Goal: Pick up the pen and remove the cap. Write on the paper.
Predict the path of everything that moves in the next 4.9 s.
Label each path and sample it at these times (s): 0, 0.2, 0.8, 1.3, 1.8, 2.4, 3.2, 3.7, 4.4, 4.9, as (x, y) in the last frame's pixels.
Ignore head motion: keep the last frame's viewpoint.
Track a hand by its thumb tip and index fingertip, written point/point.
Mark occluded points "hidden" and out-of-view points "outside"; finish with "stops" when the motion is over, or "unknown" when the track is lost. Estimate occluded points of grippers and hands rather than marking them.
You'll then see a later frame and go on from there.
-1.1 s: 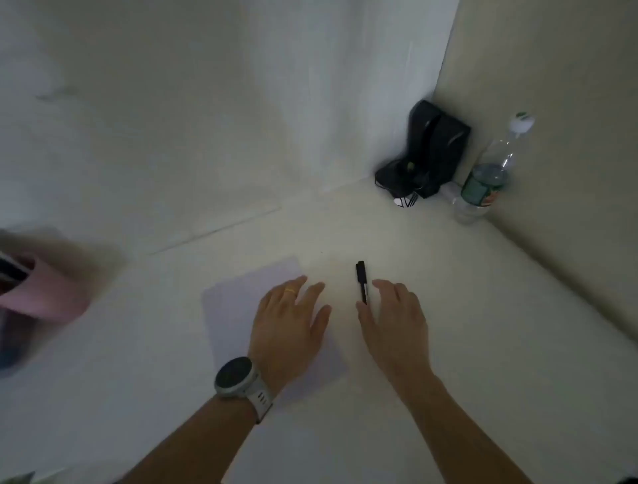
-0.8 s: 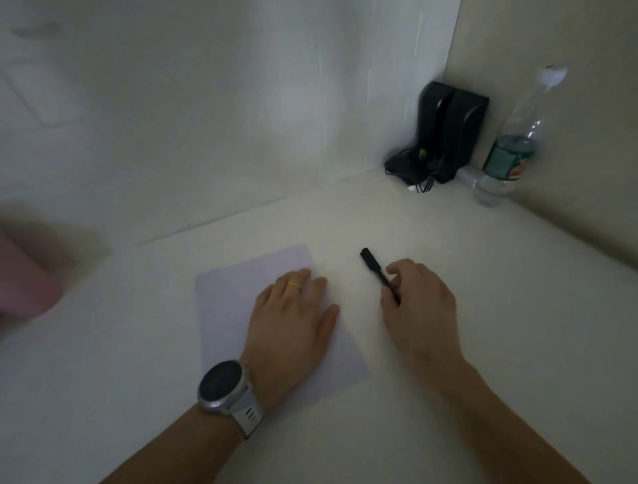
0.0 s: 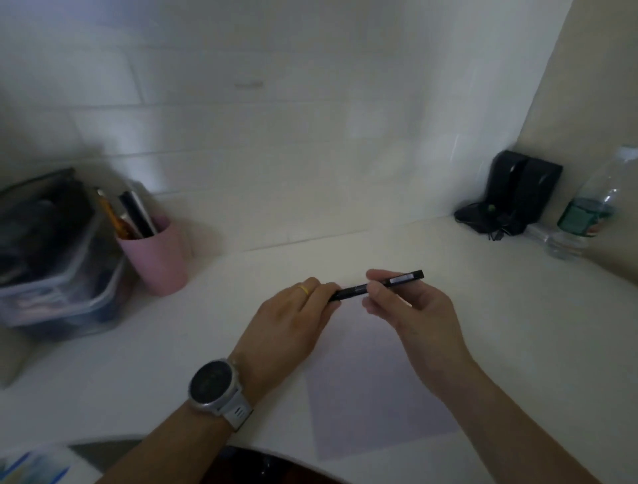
black marker pen: (379, 284) (356, 272) (399, 245) (363, 271) (364, 288) (347, 288) (340, 296) (340, 297) (341, 297) (356, 287)
black pen cap: (339, 294) (313, 288) (293, 278) (279, 265) (287, 277) (293, 276) stops
left hand: (335, 302)/(333, 291) (320, 286)/(324, 289) (288, 270)/(272, 296) (293, 289)/(274, 282) (301, 320)/(277, 292) (296, 311)/(281, 291) stops
right hand: (374, 286)/(370, 277) (340, 272)/(331, 278) (384, 244)/(371, 255) (355, 267)/(345, 273) (355, 287)/(347, 296) (327, 302)/(323, 299) (318, 310)/(315, 306) (317, 312)/(315, 309) (316, 313)/(317, 311) (331, 301)/(329, 299)

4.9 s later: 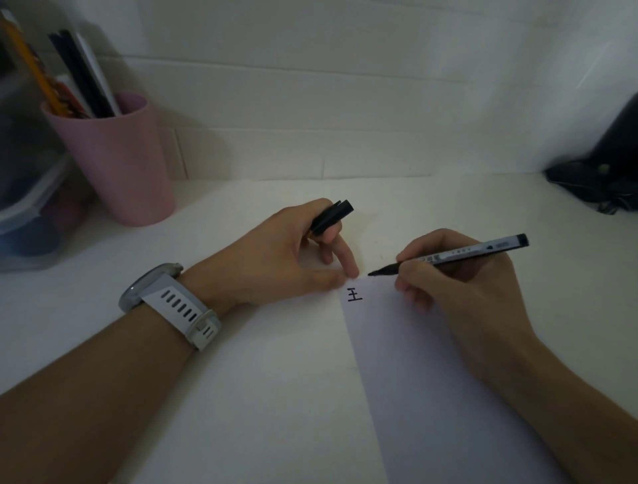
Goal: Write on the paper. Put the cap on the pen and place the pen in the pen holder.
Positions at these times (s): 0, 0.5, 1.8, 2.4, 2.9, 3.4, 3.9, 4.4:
black marker pen: (450, 256) (505, 237) (464, 268) (468, 272) (424, 290) (386, 318) outside (96, 107)
black pen cap: (332, 218) (326, 217) (331, 266) (330, 268) (340, 287) (318, 284) outside (92, 83)
left hand: (340, 276)/(319, 242) (342, 262)/(309, 241) (326, 279)/(328, 251) (325, 281)/(327, 252) (333, 288)/(339, 270) (341, 289)/(321, 284) (126, 224)/(130, 248) (123, 218)/(132, 243)
right hand: (400, 273)/(400, 269) (461, 238)/(463, 235) (452, 271)/(449, 260) (462, 277)/(451, 262) (426, 300)/(403, 279) (361, 328)/(366, 309) outside (82, 87)/(83, 72)

